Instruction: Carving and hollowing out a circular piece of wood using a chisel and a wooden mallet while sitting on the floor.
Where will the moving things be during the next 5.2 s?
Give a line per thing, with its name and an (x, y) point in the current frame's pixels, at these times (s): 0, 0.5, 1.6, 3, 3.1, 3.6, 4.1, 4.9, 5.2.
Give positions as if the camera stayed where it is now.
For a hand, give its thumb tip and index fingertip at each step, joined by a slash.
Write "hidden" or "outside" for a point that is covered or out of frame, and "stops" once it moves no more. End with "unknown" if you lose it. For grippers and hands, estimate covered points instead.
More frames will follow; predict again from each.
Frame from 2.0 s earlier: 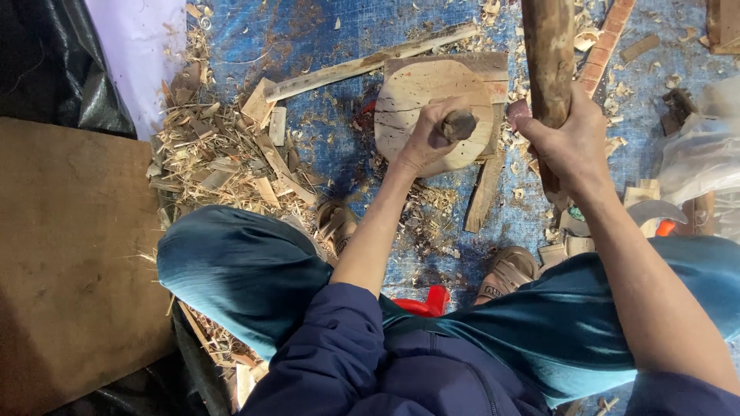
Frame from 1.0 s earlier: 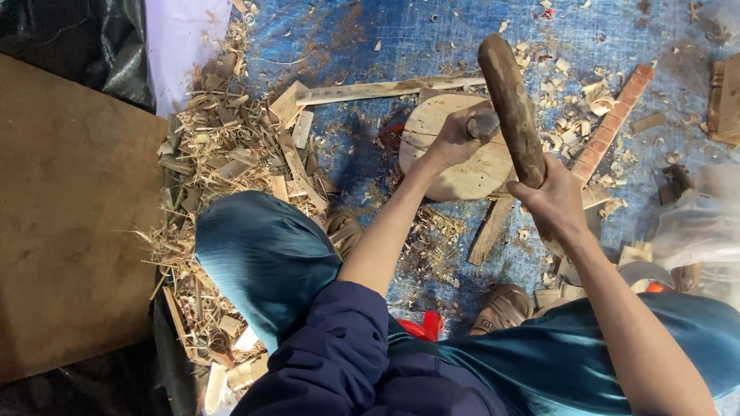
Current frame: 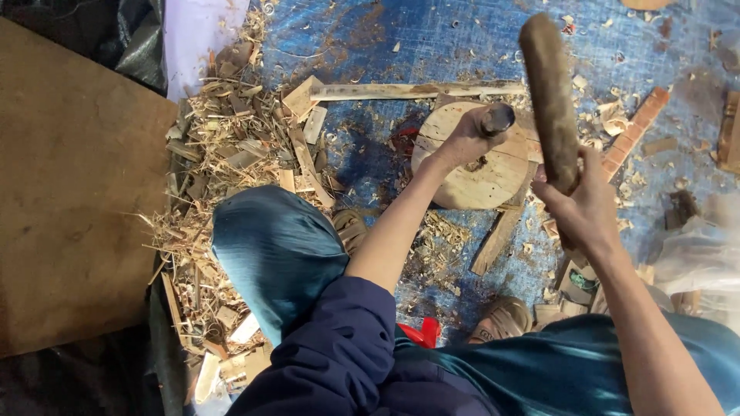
thick wooden club mallet: (557, 129) (567, 106) (531, 118) (594, 142) (595, 143) (591, 134) (526, 120) (574, 127) (564, 122)
wooden-handled chisel: (495, 121) (498, 128) (492, 122) (454, 118) (454, 117) (469, 113) (465, 101) (491, 114) (485, 113)
left hand: (506, 140)/(514, 114) (505, 138)/(522, 115) (504, 138)/(512, 121) (483, 115)/(477, 116) (481, 115)/(478, 114) (493, 111)/(485, 122) (487, 103)/(485, 105) (515, 119)/(505, 125) (509, 118)/(500, 126)
right hand: (533, 188)/(563, 155) (537, 173)/(567, 135) (514, 182)/(532, 140) (557, 184)/(578, 168) (556, 185)/(578, 167) (557, 180)/(586, 143) (523, 171)/(541, 133) (548, 168)/(574, 145) (547, 180)/(572, 138)

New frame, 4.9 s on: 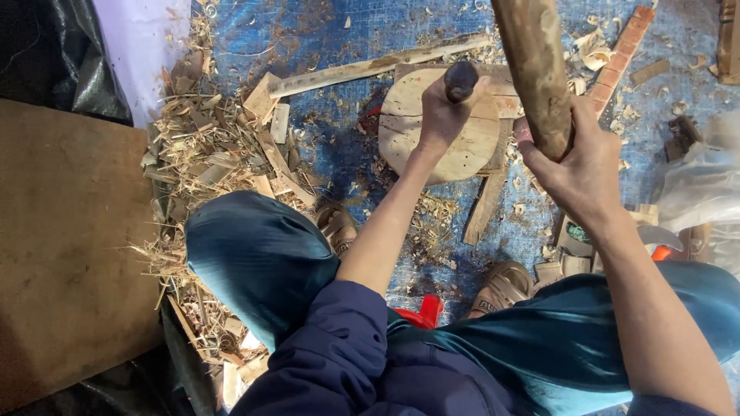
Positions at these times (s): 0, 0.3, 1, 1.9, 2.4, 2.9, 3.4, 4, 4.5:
thick wooden club mallet: (541, 87) (529, 83) (526, 85) (505, 84) (499, 86) (524, 72) (510, 86) (626, 90) (690, 91)
wooden-handled chisel: (459, 84) (454, 84) (458, 81) (468, 86) (450, 79) (468, 80) (456, 79) (513, 146) (483, 83)
left hand: (485, 85)/(477, 93) (479, 85)/(472, 95) (483, 80)/(478, 89) (484, 92)/(481, 89) (452, 108)/(463, 90) (488, 90)/(479, 93) (459, 105)/(468, 84) (545, 139)/(534, 143) (499, 92)/(497, 85)
right hand: (520, 136)/(544, 106) (522, 148)/(541, 99) (524, 152)/(540, 102) (517, 147)/(531, 123) (519, 148)/(535, 123) (536, 125)/(559, 109) (522, 153)/(538, 128) (587, 130)/(613, 109) (644, 122)/(659, 86)

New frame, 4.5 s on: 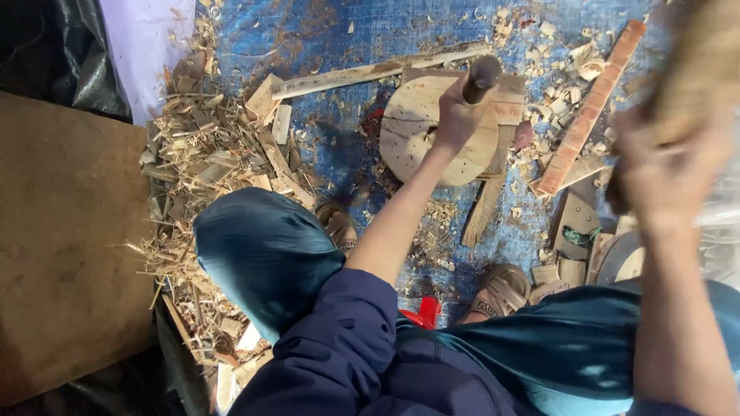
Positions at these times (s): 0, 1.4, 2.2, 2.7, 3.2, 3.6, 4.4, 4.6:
thick wooden club mallet: (682, 87) (667, 120) (648, 123) (631, 117) (621, 113) (621, 114) (506, 85) (566, 84)
wooden-handled chisel: (479, 83) (405, 103) (415, 88) (430, 97) (425, 93) (422, 94) (437, 84) (414, 102)
left hand: (495, 92)/(493, 85) (433, 91)/(426, 97) (440, 70)/(431, 82) (455, 84)/(447, 90) (451, 77)/(441, 87) (446, 79)/(439, 87) (436, 97)/(437, 85) (435, 96)/(430, 95)
right hand: (638, 118)/(652, 82) (614, 145)/(614, 140) (606, 142)/(608, 134) (589, 142)/(589, 137) (581, 142)/(582, 135) (577, 143)/(580, 132) (506, 163)/(518, 133) (535, 149)/(555, 121)

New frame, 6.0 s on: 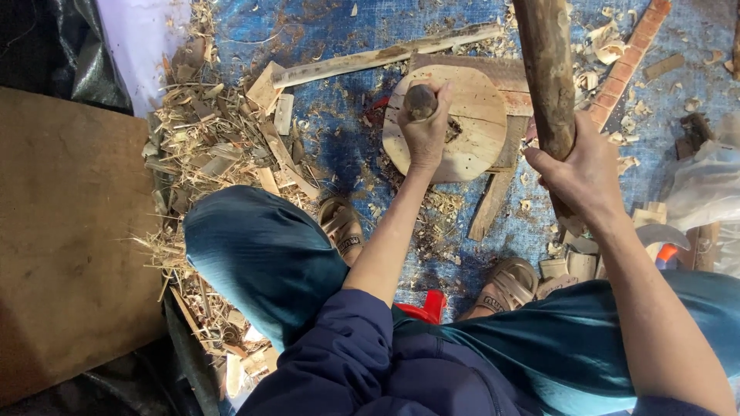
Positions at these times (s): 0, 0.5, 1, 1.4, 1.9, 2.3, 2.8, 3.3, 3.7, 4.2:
thick wooden club mallet: (552, 92) (577, 84) (477, 100) (482, 90) (470, 107) (622, 83) (615, 96) (597, 97) (586, 93) (574, 91)
wooden-handled chisel: (421, 104) (449, 94) (448, 100) (456, 91) (437, 105) (406, 107) (421, 105) (430, 105) (439, 101) (440, 100)
left hand: (450, 89)/(444, 93) (475, 91)/(466, 84) (473, 102)/(468, 98) (484, 101)/(475, 89) (467, 106)/(461, 108) (430, 89)/(422, 96) (449, 90)/(442, 96) (459, 93)/(448, 103) (464, 90)/(461, 97) (464, 90)/(460, 98)
right hand: (529, 155)/(549, 130) (526, 119)/(587, 56) (502, 164)/(512, 146) (506, 151)/(515, 133) (493, 163)/(496, 145) (574, 116)/(598, 97) (571, 123)/(591, 112) (556, 131)/(575, 112) (548, 137)/(565, 114) (533, 140)/(553, 124)

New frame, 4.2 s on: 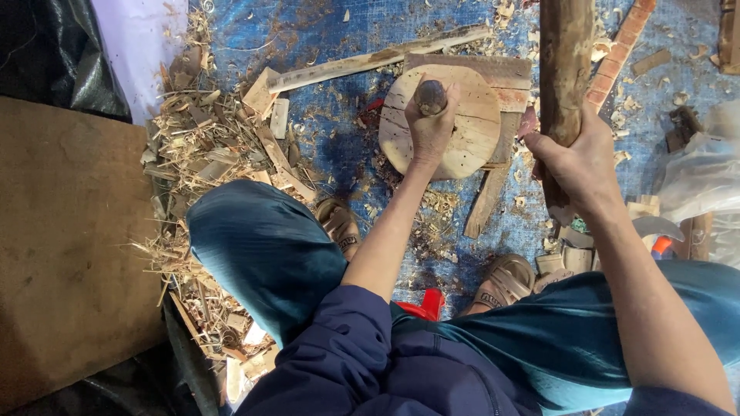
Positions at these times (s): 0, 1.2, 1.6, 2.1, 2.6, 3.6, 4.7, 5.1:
thick wooden club mallet: (563, 87) (552, 85) (553, 83) (585, 77) (494, 86) (529, 78) (623, 92) (598, 95)
wooden-handled chisel: (431, 99) (438, 96) (435, 94) (468, 80) (465, 86) (447, 71) (452, 116) (436, 95)
left hand: (455, 88)/(452, 96) (465, 87)/(457, 95) (462, 86)/(453, 93) (492, 80)/(480, 58) (481, 89)/(480, 90) (461, 87)/(460, 71) (469, 101)/(465, 113) (465, 85)/(458, 91)
right hand: (525, 136)/(544, 120) (523, 146)/(535, 125) (521, 145)/(533, 122) (530, 116)/(573, 83) (518, 145)/(536, 138) (526, 140)/(548, 127) (585, 137)/(600, 131) (563, 136)/(582, 125)

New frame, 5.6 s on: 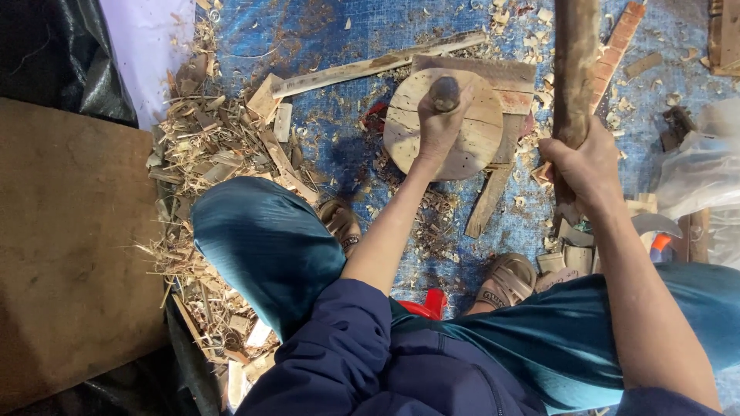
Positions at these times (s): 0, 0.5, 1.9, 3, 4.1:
thick wooden club mallet: (573, 95) (532, 78) (577, 91) (566, 118) (529, 142)
wooden-handled chisel: (445, 96) (475, 85) (513, 135) (393, 92) (382, 157)
round wooden disc with center hole: (443, 124) (443, 124) (443, 124) (446, 137) (453, 143)
left hand: (471, 93)/(466, 100) (497, 92)/(494, 86) (533, 143)/(526, 138) (416, 91)/(412, 95) (394, 148)/(391, 154)
right hand: (544, 148)/(560, 133) (529, 138)/(549, 111) (551, 146)/(568, 134) (537, 153)/(550, 151) (507, 168)/(515, 156)

